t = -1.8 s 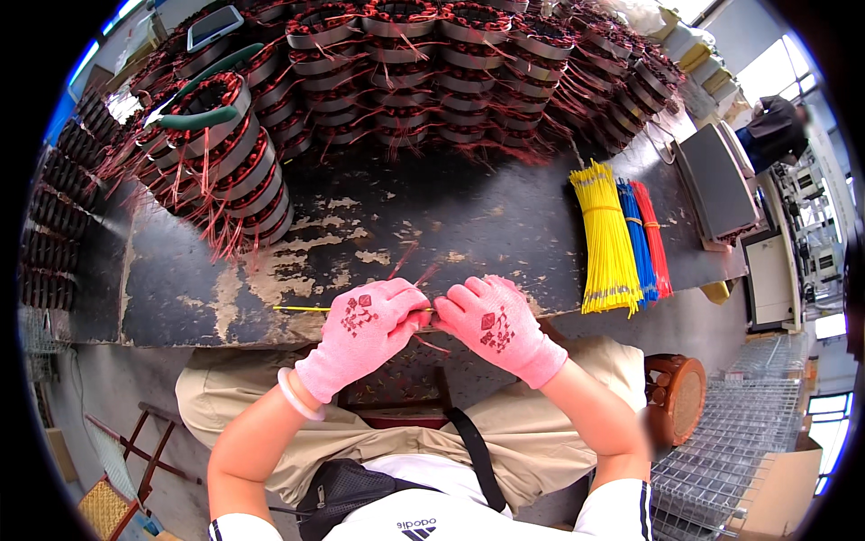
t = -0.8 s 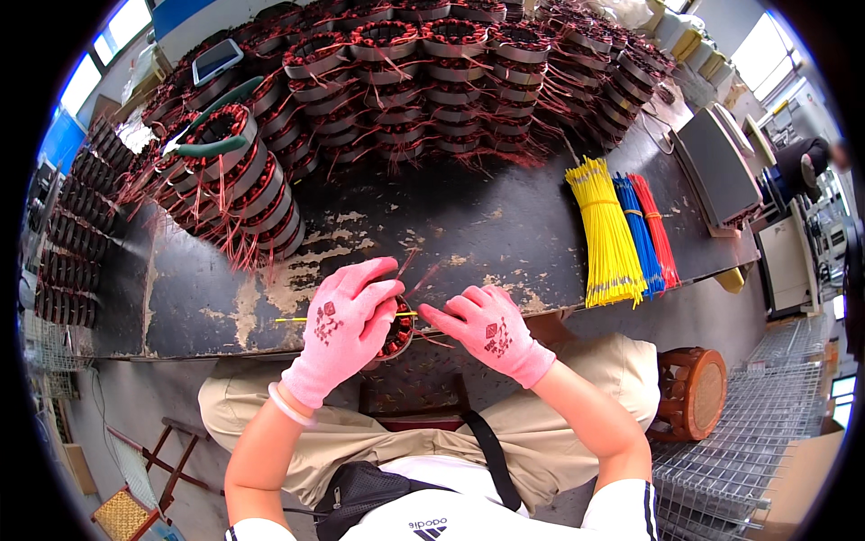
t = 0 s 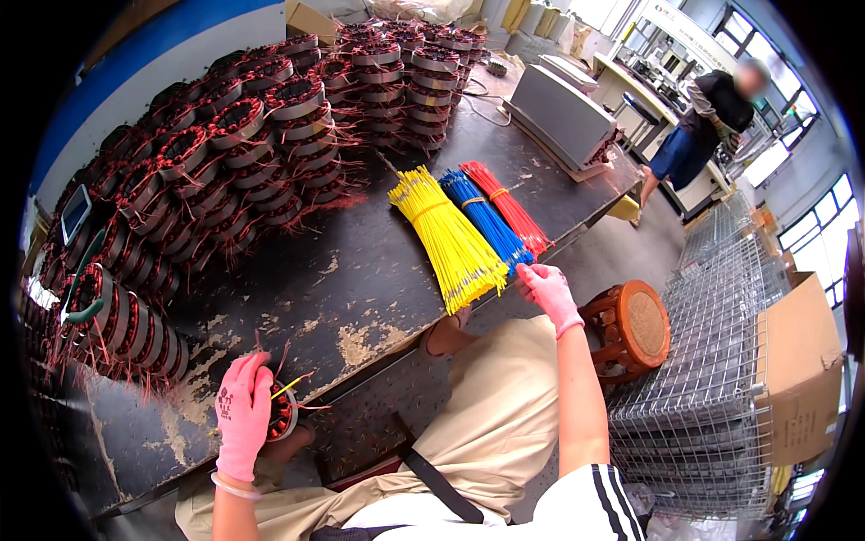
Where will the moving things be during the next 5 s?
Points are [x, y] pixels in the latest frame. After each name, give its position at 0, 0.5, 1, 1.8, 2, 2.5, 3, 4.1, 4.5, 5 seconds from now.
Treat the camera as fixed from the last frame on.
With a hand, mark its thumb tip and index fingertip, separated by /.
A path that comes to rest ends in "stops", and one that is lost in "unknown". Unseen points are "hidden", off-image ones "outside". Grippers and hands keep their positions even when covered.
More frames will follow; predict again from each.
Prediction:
yellow lead wire: [281, 391] [243, 403] stops
blue lead wire: hidden [314, 322] [277, 355] [229, 399] [233, 402] [248, 398] stops
left hand: [263, 375]/[262, 359] [334, 397]/[311, 374] [272, 374]/[267, 347] [288, 383]/[282, 371] [289, 385]/[285, 374] [306, 382]/[298, 373] [307, 385]/[302, 374] stops
right hand: [520, 261]/[517, 279] [400, 413]/[418, 413] [291, 367]/[291, 368] [313, 375]/[306, 362] [311, 371]/[305, 362] [308, 361]/[311, 355] [318, 375]/[320, 383] [329, 378]/[315, 353] [328, 381]/[330, 382] [322, 377]/[323, 364]

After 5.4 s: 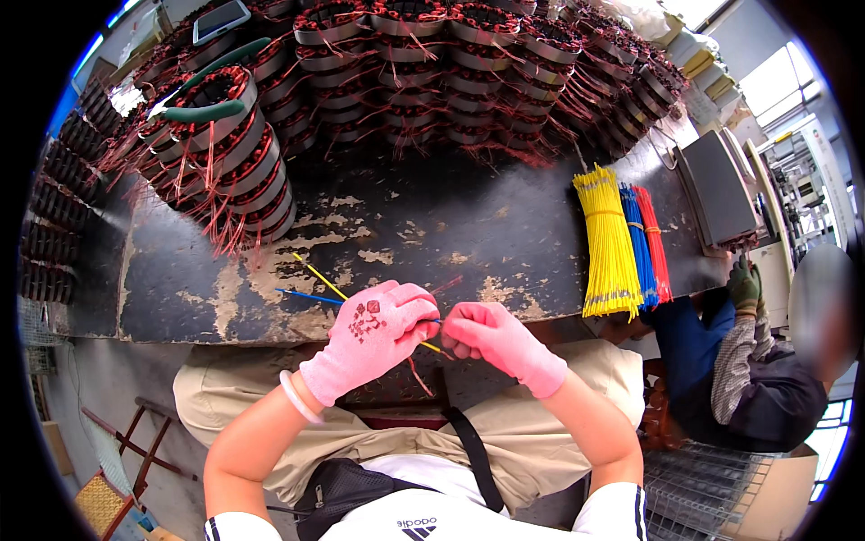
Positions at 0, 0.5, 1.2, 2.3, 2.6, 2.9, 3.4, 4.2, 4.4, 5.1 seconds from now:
red lead wire: hidden hidden hidden hidden hidden hidden hidden [404, 357] [327, 317] [343, 311]
left hand: [425, 327]/[430, 315] [421, 321]/[426, 313] [420, 324]/[427, 314] [426, 324]/[426, 314] [391, 304]/[401, 287] [399, 298]/[417, 274] [387, 296]/[403, 276] [497, 359]/[516, 358] [388, 313]/[401, 303] [408, 309]/[413, 291]
right hand: [447, 324]/[442, 339] [447, 334]/[450, 309] [437, 328]/[440, 328] [449, 330]/[436, 307] [447, 329]/[419, 314] [453, 322]/[437, 297] [667, 296]/[670, 304] [551, 390]/[568, 374] [486, 304]/[480, 288] [445, 311]/[442, 298]

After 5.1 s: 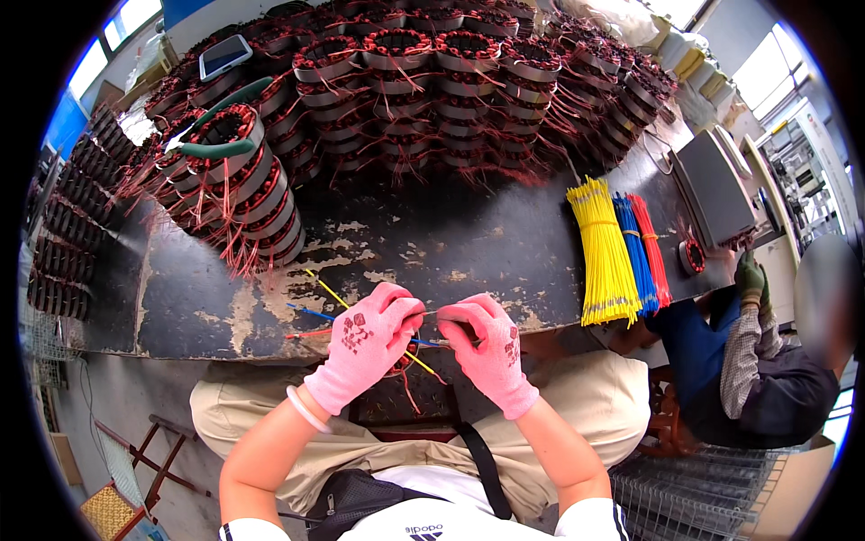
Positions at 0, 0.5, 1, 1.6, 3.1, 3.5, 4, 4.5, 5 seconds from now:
red lead wire: [351, 327] [355, 328] [356, 332] [370, 325] stops
left hand: [412, 324]/[416, 307] [421, 325]/[423, 312] [421, 325]/[423, 314] [432, 331]/[432, 318] [431, 334]/[435, 323] stops
right hand: [446, 325]/[443, 313] [447, 317]/[443, 307] [451, 316]/[445, 310] [446, 309]/[443, 300] [453, 326]/[444, 344] [449, 323]/[448, 333] [453, 342]/[446, 340] [472, 309]/[470, 324] [449, 333]/[449, 320]

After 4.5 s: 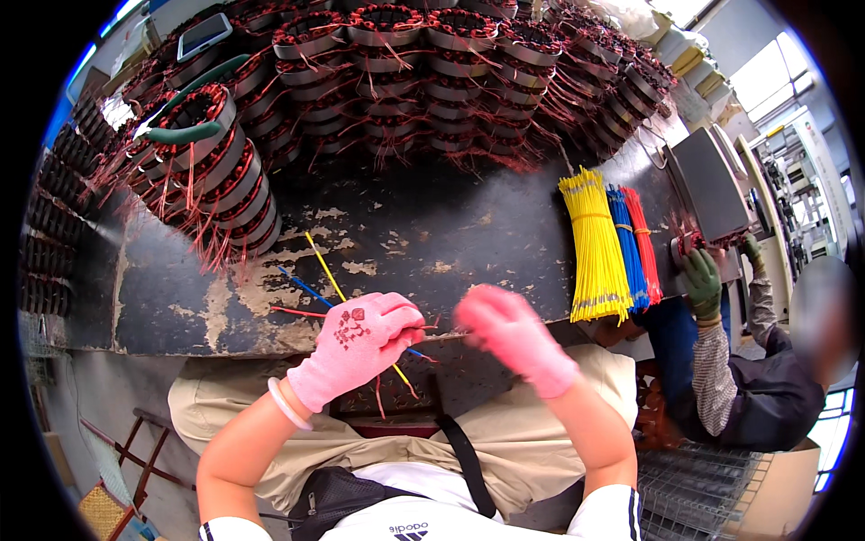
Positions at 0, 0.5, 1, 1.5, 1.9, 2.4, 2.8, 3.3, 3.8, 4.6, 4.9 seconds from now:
stator ring with red copper windings: hidden hidden hidden hidden [368, 334] [382, 330] [393, 326] [390, 318] [359, 308] [347, 309] [350, 306]
yellow lead wire: [351, 311] [351, 311] [351, 311] [351, 311] [357, 319] [369, 304] [380, 296] [379, 297] [355, 293] [345, 301] [341, 296]
blue lead wire: [345, 315] [345, 315] [345, 315] [345, 315] [356, 324] [360, 319] [405, 323] [396, 324] [348, 302] [342, 301] [343, 297]
red lead wire: [349, 319] [347, 317] [346, 317] [345, 319] [341, 326] [356, 322] [354, 316] [352, 309] [351, 302] [354, 298] [354, 291]
green-handled wire cutters: [177, 111] [177, 111] [177, 111] [177, 111] [177, 111] [177, 111] [193, 110] [199, 99] [495, 282] [445, 330] [458, 321]
left hand: [410, 334]/[416, 324] [412, 331]/[415, 323] [411, 335]/[414, 323] [414, 331]/[415, 323] [361, 334]/[372, 286] [391, 365]/[397, 295] [401, 362]/[407, 292] [400, 355]/[404, 288] [372, 351]/[375, 279] [351, 350]/[364, 282] [357, 347]/[350, 272]
right hand: [460, 304]/[457, 319] [434, 329]/[435, 315] [433, 337]/[436, 323] [442, 338]/[431, 327] [443, 329]/[409, 319] [350, 176]/[362, 104] [202, 169]/[239, 61] [209, 125]/[232, 58] [500, 275]/[468, 286] [443, 336]/[431, 354] [461, 332]/[438, 347]

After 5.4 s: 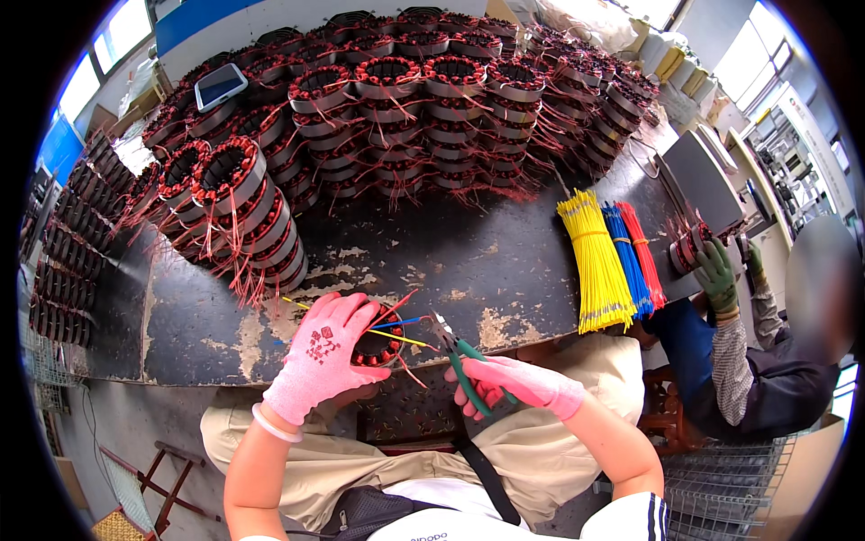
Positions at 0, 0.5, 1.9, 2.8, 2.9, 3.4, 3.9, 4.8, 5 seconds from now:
stator ring with red copper windings: [373, 337] [365, 335] [358, 333] [372, 333] [369, 330] [362, 347] [318, 357] [131, 350] [129, 352]
yellow lead wire: [362, 329] [354, 327] [351, 331] [349, 343] [346, 342] [339, 349] [305, 355] [130, 338] [123, 343]
blue lead wire: [365, 329] [366, 321] [357, 314] [364, 320] [365, 320] [368, 323] [321, 337] hidden hidden
red lead wire: [374, 323] [355, 332] [347, 358] [353, 356] [350, 354] [343, 364] [303, 349] [123, 341] [119, 345]
green-handled wire cutters: [461, 356] [466, 353] [450, 345] [335, 122] [229, 139] [215, 166] stops
left hand: [380, 373]/[373, 305] [374, 369]/[351, 304] [387, 363]/[336, 321] [399, 359]/[350, 322] [398, 359]/[348, 322] [380, 379]/[335, 336] [340, 387]/[297, 335] [144, 358]/[122, 338] [137, 349]/[115, 333]
right hand: [464, 363]/[450, 380] [468, 358]/[451, 378] [445, 345]/[440, 367] [357, 182]/[369, 100] [252, 182]/[266, 103] [408, 297]/[393, 276] [442, 247]/[442, 213] [402, 343]/[393, 309] [397, 304]/[390, 278]

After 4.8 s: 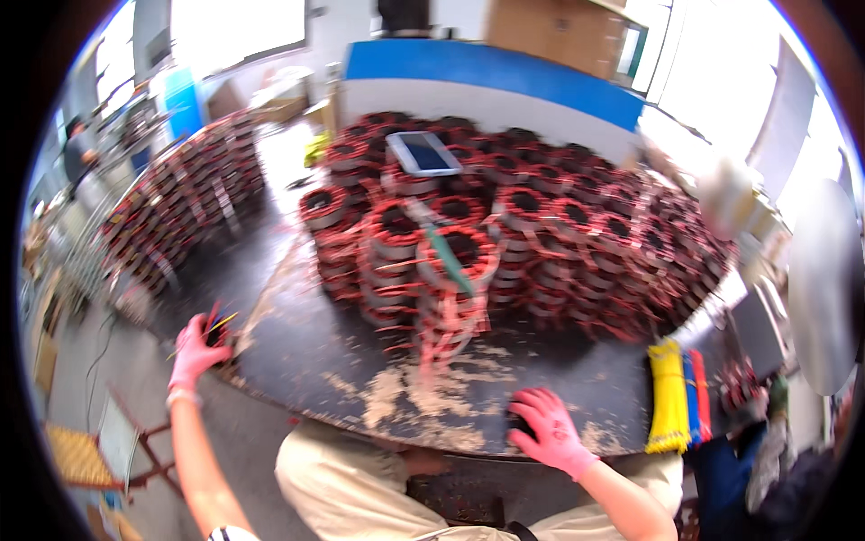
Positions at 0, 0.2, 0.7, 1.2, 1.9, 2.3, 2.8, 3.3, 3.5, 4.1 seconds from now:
yellow lead wire: [220, 323] [214, 325] [200, 333] stops
red lead wire: [211, 322] [209, 324] [203, 340] stops
stator ring with red copper windings: [570, 218] [570, 218] [568, 217] [564, 239] [492, 429] [496, 429] [493, 432] [541, 442] stops
yellow lead wire: hidden hidden hidden hidden hidden hidden [674, 413] [506, 441] [503, 425] [500, 423]
left hand: [226, 349]/[207, 317] [224, 338]/[209, 311] [468, 443]/[472, 431] [459, 442]/[467, 420] [500, 460]/[503, 441] [498, 458]/[507, 440] [504, 463]/[509, 442] [542, 455]/[563, 451] [531, 419]/[545, 408] [535, 417]/[542, 403]
right hand: [512, 435]/[514, 407] [533, 404]/[535, 383] [570, 210]/[573, 210] [577, 270]/[582, 254] [678, 429]/[680, 448] [675, 439]/[671, 456] [688, 451]/[678, 465] [577, 469]/[578, 466] [545, 448]/[549, 441] [535, 412]/[531, 424]

